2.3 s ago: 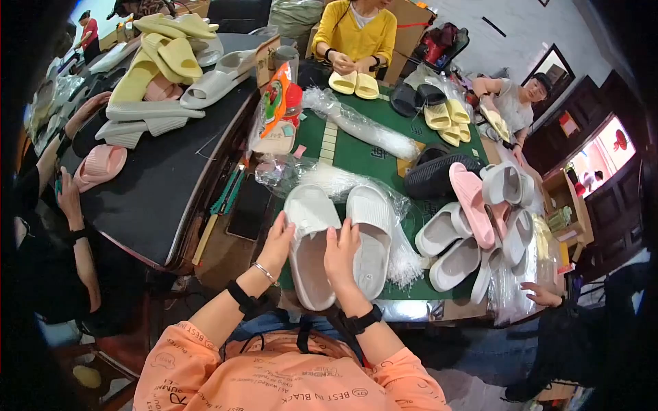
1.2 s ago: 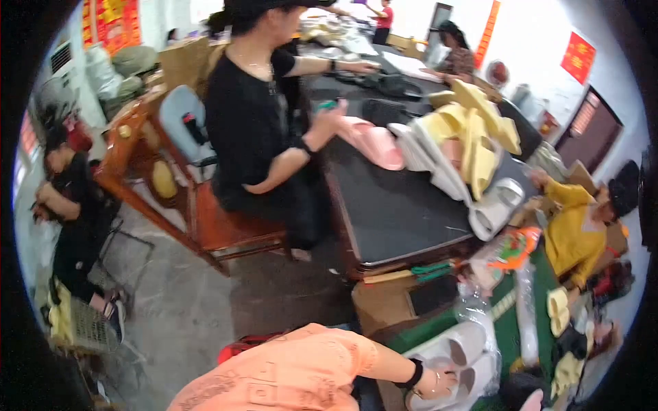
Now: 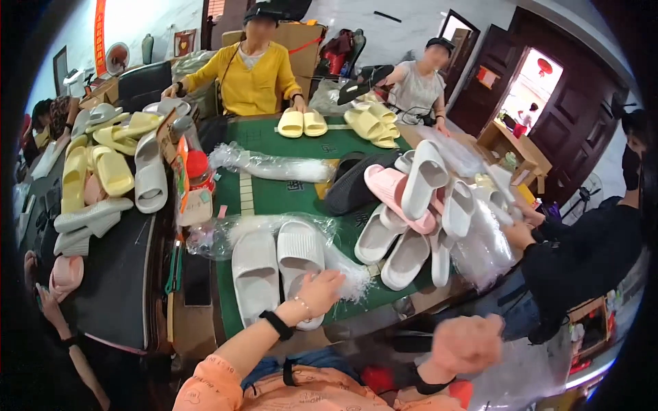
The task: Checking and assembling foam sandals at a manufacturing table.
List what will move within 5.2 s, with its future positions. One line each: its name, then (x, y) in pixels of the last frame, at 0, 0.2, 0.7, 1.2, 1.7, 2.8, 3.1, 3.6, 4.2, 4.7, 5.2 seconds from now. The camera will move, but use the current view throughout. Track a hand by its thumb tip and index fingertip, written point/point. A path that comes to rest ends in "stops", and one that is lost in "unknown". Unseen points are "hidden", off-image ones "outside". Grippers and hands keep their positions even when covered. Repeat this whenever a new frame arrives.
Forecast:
thin clear plastic tie: hidden (330, 290) (294, 296) (248, 265) (249, 260) (293, 269) (293, 262) (288, 254) (292, 258) (271, 230) (264, 235)
left hand: (336, 296)/(341, 277) (331, 285)/(340, 282) (291, 279)/(294, 271) (259, 237)/(254, 241) (256, 235)/(260, 237) (287, 245)/(288, 241) (289, 244)/(289, 240) (288, 245)/(289, 239) (286, 244)/(288, 238) (267, 232)/(270, 229) (259, 226)/(264, 224)
right hand: (463, 326)/(459, 335) (343, 305)/(335, 305) (298, 315)/(294, 323) (250, 277)/(246, 279) (251, 272)/(250, 273) (305, 299)/(297, 297) (298, 280)/(290, 283) (291, 259)/(288, 260) (300, 281)/(298, 276) (271, 236)/(270, 234) (267, 242)/(265, 240)

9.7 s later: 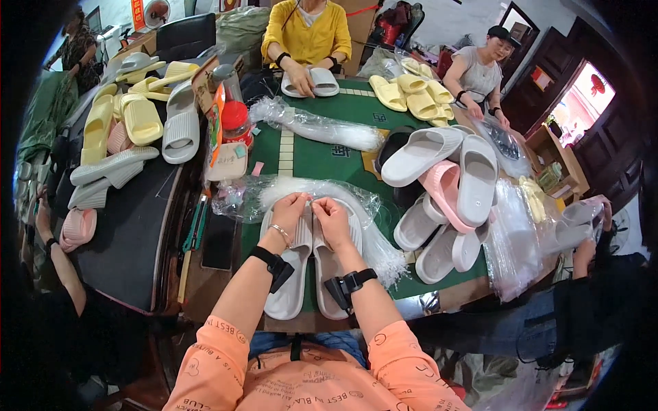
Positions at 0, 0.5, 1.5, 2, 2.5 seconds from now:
right hand: (314, 206)/(313, 208) (316, 205)/(315, 207) (314, 204)/(313, 205) (313, 203)/(313, 205) (320, 252)/(324, 246)

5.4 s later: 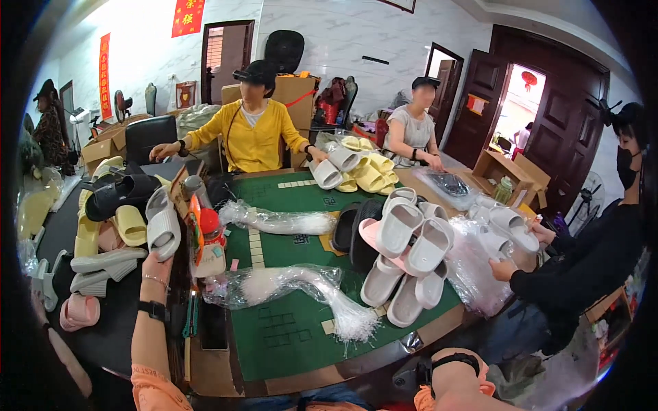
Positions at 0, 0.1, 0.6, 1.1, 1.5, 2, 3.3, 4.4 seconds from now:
light grey ribbed foam sandal: (162, 223) (157, 229) (158, 231) (285, 251) (345, 280) (297, 288) (300, 311) (300, 311)
light grey ribbed foam sandal: hidden hidden hidden hidden (358, 294) (317, 346) (259, 310) (261, 320)
left hand: (156, 251)/(158, 244) (152, 259)/(154, 250) (151, 292)/(154, 280) (228, 308)/(230, 290) (265, 325)/(268, 306) (251, 281)/(253, 270) (283, 313)/(265, 304) (281, 318)/(269, 313)

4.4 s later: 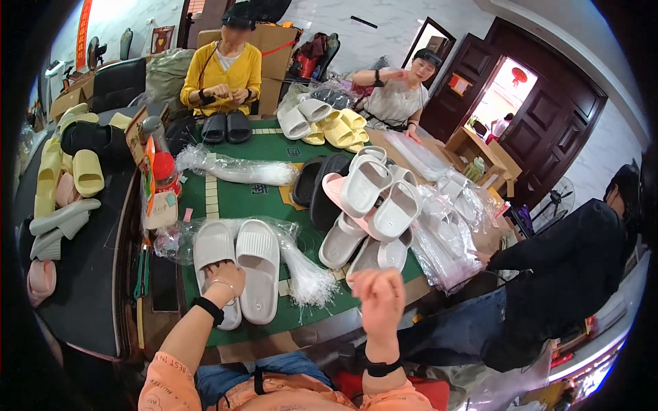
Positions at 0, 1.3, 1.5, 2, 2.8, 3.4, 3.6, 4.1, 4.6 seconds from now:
thin clear plastic tie: (352, 279) (208, 256) (209, 256) (216, 250) (248, 239) (245, 258) (247, 253) (247, 255) (243, 234)
left hand: (240, 273)/(229, 267) (217, 230)/(214, 234) (219, 232)/(214, 237) (216, 231)/(218, 234) (218, 213)/(225, 210) (243, 236)/(245, 233) (248, 238)/(250, 236) (253, 240)/(250, 237) (234, 222)/(237, 224)
right hand: (380, 280)/(379, 292) (207, 266)/(202, 267) (207, 265)/(203, 265) (215, 270)/(211, 267) (277, 268)/(272, 259) (250, 264)/(246, 265) (251, 257)/(252, 261) (248, 257)/(250, 262) (252, 244)/(255, 253)

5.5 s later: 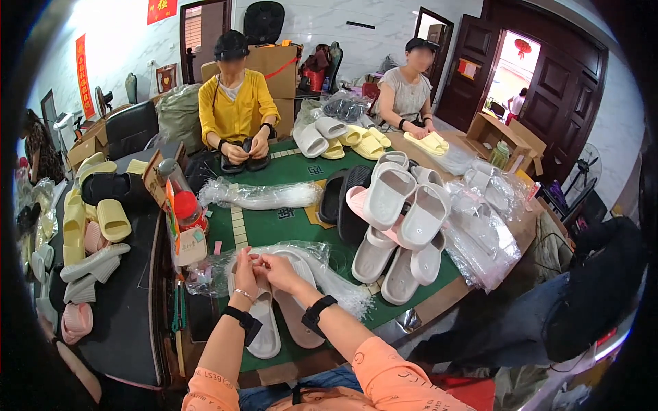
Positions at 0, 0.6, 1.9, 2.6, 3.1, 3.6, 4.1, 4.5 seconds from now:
light grey ribbed foam sandal: (297, 302) (297, 302) (297, 302) (297, 302) (297, 302) (297, 302) (297, 302) (286, 291)
thin clear plastic tie: (254, 258) (259, 256) stops
left hand: (242, 249)/(252, 248) (252, 258)/(255, 251) (254, 254)/(258, 254) (261, 254)/(262, 253) (258, 256)/(261, 257) (261, 258)/(263, 259) (261, 257)/(265, 259) (261, 251)/(260, 244)
right hand: (257, 268)/(260, 266) (264, 259)/(265, 260) (270, 256)/(270, 258) (271, 253)/(271, 256) (266, 260)/(266, 262) (267, 260)/(266, 262) (269, 257)/(270, 255) (274, 316)/(272, 299)

